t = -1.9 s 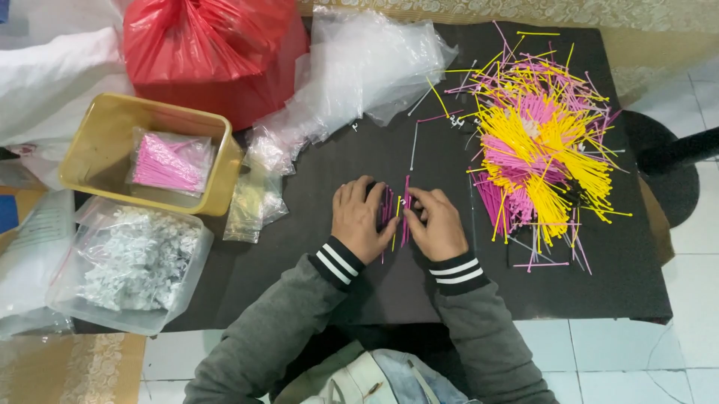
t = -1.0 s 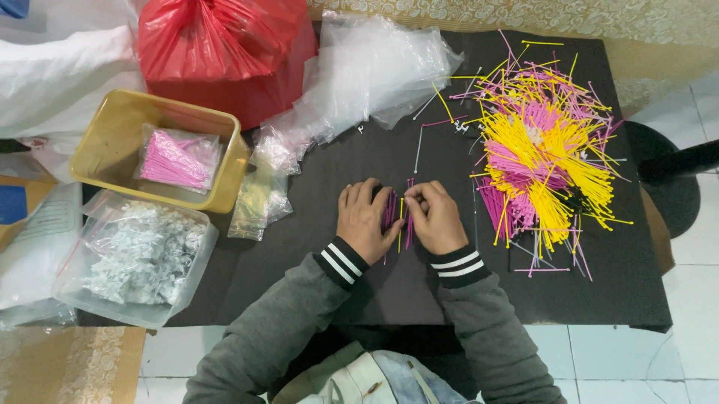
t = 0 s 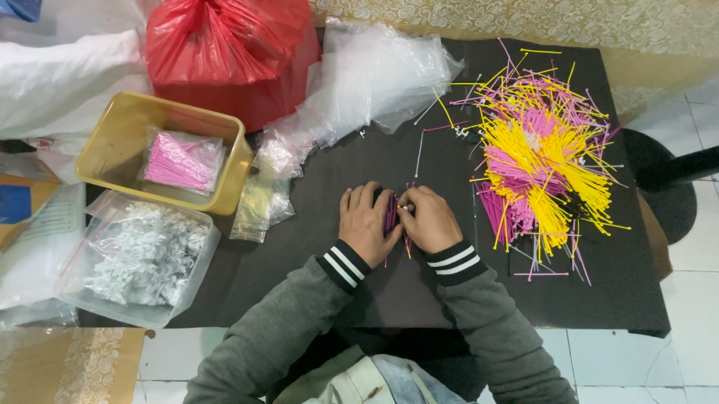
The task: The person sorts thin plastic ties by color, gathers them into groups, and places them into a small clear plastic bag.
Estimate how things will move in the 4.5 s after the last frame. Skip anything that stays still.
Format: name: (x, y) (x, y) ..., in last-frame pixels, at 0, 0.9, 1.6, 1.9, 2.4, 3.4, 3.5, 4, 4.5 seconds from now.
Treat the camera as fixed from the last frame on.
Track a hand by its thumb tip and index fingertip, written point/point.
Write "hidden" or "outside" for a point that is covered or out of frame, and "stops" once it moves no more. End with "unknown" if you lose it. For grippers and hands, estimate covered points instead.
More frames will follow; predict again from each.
small white plastic clip: (408, 208) hidden (389, 139) stops
left hand: (400, 228)/(389, 193) (419, 235)/(389, 188) (395, 209)/(382, 187) (398, 210)/(384, 188) (400, 212)/(386, 191) (404, 214)/(389, 195) stops
right hand: (401, 211)/(401, 203) (532, 146)/(537, 141) (397, 165)/(402, 153) (477, 217)/(490, 208) (493, 218)/(508, 208) (520, 233)/(524, 237) (509, 231)/(518, 235) (489, 221)/(507, 221) (482, 226)/(492, 225)

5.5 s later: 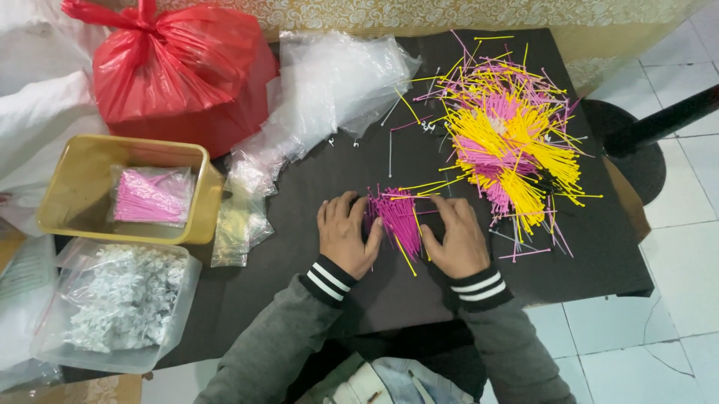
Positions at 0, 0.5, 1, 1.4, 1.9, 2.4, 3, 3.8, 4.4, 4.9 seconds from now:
large bunch of magenta ties: (400, 218) (400, 218) (400, 218) (400, 218) (404, 219) (401, 216) (400, 216) (397, 214) (383, 223) (386, 228)
yellow plastic tie: (406, 256) (406, 256) (406, 256) (400, 258) (448, 253) hidden hidden hidden (473, 240) (473, 240)
left hand: (381, 219)/(367, 202) (381, 218)/(367, 202) (378, 219)/(367, 202) (375, 226)/(369, 203) (381, 227)/(383, 204) (401, 255)/(419, 230) (403, 253)/(422, 221) (404, 256)/(419, 218) (396, 273)/(365, 224) (404, 272)/(386, 192)
right hand: (423, 227)/(432, 197) (422, 204)/(423, 196) (446, 200)/(457, 191) (416, 272)/(418, 272) (464, 241)/(454, 233) (444, 243)/(431, 236) (439, 247)/(422, 237) (444, 245)/(442, 230) (391, 243)/(402, 224) (398, 210)/(387, 189)

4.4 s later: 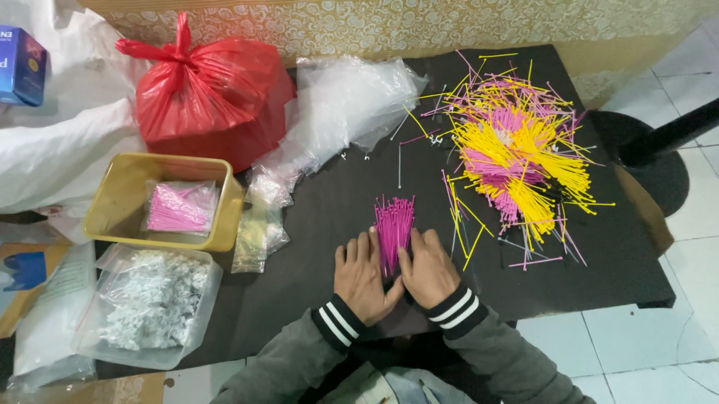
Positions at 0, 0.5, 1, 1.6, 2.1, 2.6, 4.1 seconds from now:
small bunch of magenta ties: hidden hidden hidden hidden hidden (416, 221) (455, 215)
left hand: (404, 278)/(374, 232) (412, 278)/(394, 201) (411, 299)/(377, 209) (409, 292)/(382, 208) (410, 305)/(400, 221) (414, 304)/(403, 224) (415, 295)/(363, 220)
right hand: (400, 251)/(411, 233) (407, 219)/(396, 199) (407, 240)/(416, 221) (405, 239)/(419, 219) (406, 242)/(410, 217) (416, 232)/(420, 220) (403, 232)/(415, 220)

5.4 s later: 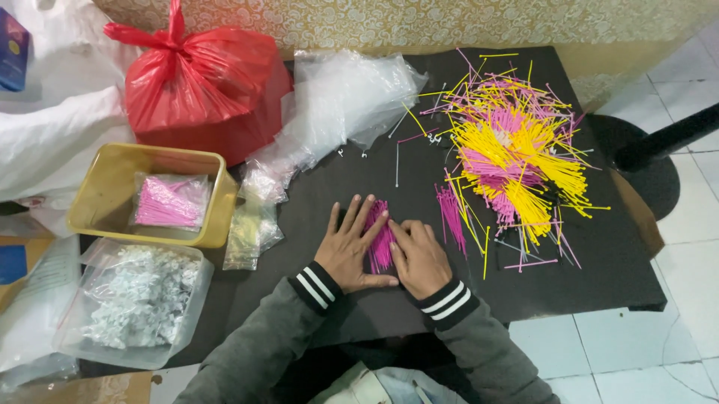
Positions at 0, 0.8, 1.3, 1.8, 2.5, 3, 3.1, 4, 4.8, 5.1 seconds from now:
small clear plastic bag: hidden hidden hidden hidden hidden hidden hidden (362, 106) (381, 107) (358, 161)
left hand: (397, 288)/(386, 211) (397, 271)/(374, 204) (394, 297)/(367, 205) (389, 292)/(377, 198) (393, 296)/(366, 206) (363, 204)/(350, 180) (355, 175)/(349, 158) (361, 134)/(363, 132) (366, 156)/(377, 154) (382, 187)/(380, 190)
right hand: (393, 244)/(389, 222) (433, 228)/(442, 221) (409, 237)/(412, 227) (399, 228)/(387, 204) (380, 254)/(383, 217) (385, 224)/(390, 192) (384, 204)/(390, 181) (387, 194)/(387, 186) (404, 184)/(393, 178) (388, 210)/(386, 169)

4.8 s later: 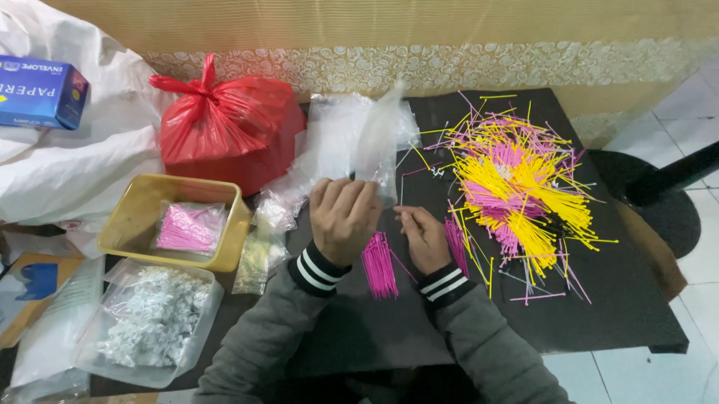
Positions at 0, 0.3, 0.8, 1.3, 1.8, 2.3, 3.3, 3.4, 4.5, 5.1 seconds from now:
large bunch of magenta ties: (379, 266) (379, 266) (375, 259) (378, 253) (381, 260) (381, 253) (375, 248) (378, 251) (377, 254) (382, 256)
small clear plastic bag: (380, 144) (362, 193) (351, 195) (348, 191) (346, 190) (341, 196) (343, 204) (343, 203) (341, 197) (341, 197)
left hand: (366, 187)/(376, 185) (384, 217)/(382, 220) (356, 215)/(359, 211) (351, 231)/(357, 224) (352, 224)/(356, 221) (363, 234)/(366, 234) (350, 220)/(354, 215) (351, 222)/(356, 217) (348, 216)/(353, 209) (354, 221)/(356, 217)
right hand: (405, 214)/(395, 209) (391, 240)/(389, 201) (364, 274)/(401, 252) (381, 272)/(386, 266) (390, 267)/(394, 264) (391, 255)/(394, 255) (387, 274)/(392, 275) (391, 273)/(394, 273) (379, 277)/(393, 266) (391, 276)/(395, 278)

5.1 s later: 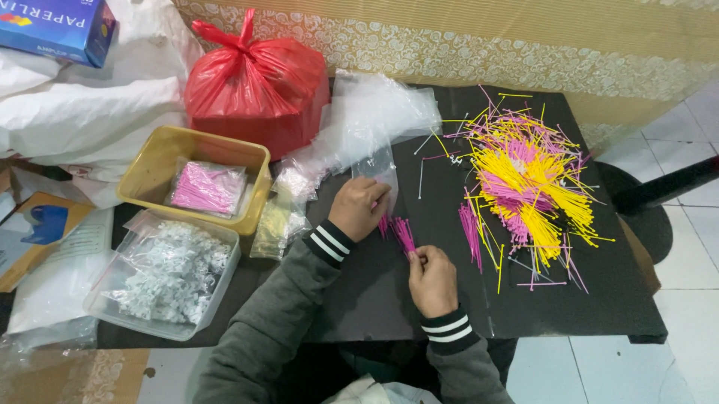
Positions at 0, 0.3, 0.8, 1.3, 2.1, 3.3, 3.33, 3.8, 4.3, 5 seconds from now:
large bunch of magenta ties: (402, 235) (392, 231) (398, 221) (397, 222) (385, 220) (383, 215) (384, 215) (387, 186) (406, 194) (359, 205)
small clear plastic bag: (375, 171) (377, 170) (377, 179) (377, 180) (379, 177) (379, 188) (379, 188) (399, 173) (413, 163) (374, 239)
left hand: (386, 196)/(388, 192) (389, 203)/(394, 199) (386, 203)/(391, 200) (393, 206)/(394, 207) (384, 198)/(388, 194) (374, 231)/(377, 223) (374, 231)/(376, 223) (381, 164)/(382, 163) (389, 137)/(393, 129) (381, 245)/(372, 206)
right hand: (413, 253)/(416, 255) (402, 249)/(404, 250) (413, 238)/(413, 239) (409, 230)/(409, 229) (418, 249)/(421, 251) (412, 223)/(410, 215) (412, 223)/(410, 214) (425, 161)/(420, 160) (449, 134)/(437, 128) (404, 200)/(410, 203)

